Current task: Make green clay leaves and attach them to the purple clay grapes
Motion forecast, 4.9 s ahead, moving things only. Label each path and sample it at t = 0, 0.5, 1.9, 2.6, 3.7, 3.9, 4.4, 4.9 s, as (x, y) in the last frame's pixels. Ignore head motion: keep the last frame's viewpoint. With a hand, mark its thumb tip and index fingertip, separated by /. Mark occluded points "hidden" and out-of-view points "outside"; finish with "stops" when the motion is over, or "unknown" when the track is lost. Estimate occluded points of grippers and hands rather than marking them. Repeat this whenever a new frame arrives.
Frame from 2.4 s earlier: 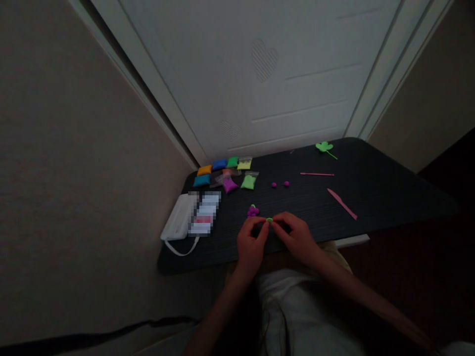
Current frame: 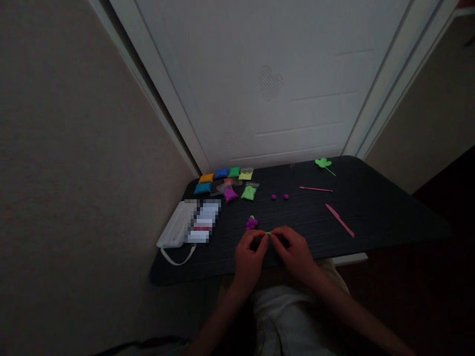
left hand: (267, 238)/(267, 237) (265, 238)/(266, 236) (266, 238)/(266, 237) (266, 238)/(267, 236) (266, 238)/(267, 235) (267, 239)/(268, 235) (268, 240)/(270, 236) (198, 217)/(201, 201)

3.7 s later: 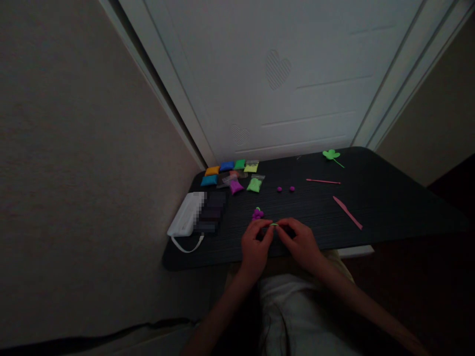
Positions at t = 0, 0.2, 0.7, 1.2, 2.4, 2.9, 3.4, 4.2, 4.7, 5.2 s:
left hand: (272, 228)/(273, 224) (273, 228)/(274, 225) (274, 229)/(276, 225) (205, 207)/(208, 191) (267, 227)/(270, 225) (265, 226)/(267, 225) (271, 226)/(270, 223) (270, 228)/(269, 220) stops

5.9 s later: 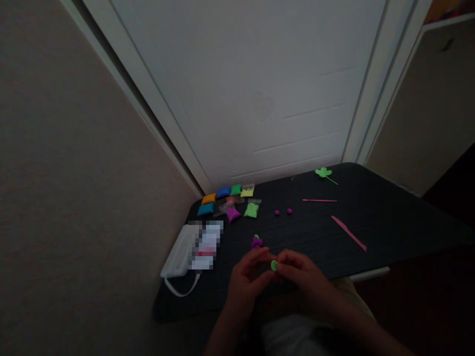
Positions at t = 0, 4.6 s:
small green clay piece: (274, 266) (290, 312)
right hand: (276, 266)/(279, 274) (296, 308)/(284, 301)

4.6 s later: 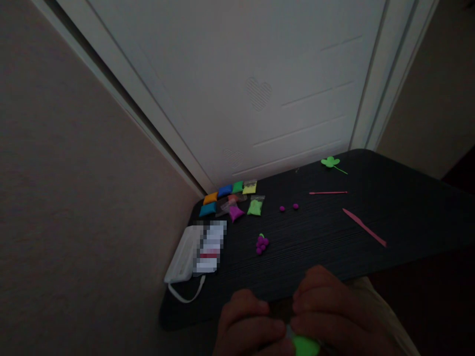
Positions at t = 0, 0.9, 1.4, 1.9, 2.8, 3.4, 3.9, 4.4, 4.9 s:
small green clay piece: (304, 346) (299, 330) (296, 333) (295, 332) (295, 334) (293, 330) (294, 332) (291, 333) (296, 332)
right hand: (312, 340)/(295, 330) (310, 326)/(299, 328) (309, 335)/(306, 337) (308, 333)/(307, 335) (310, 337)/(306, 344) (308, 334)/(301, 342) (307, 336)/(300, 334) (303, 341)/(295, 339) (300, 344)/(292, 337)

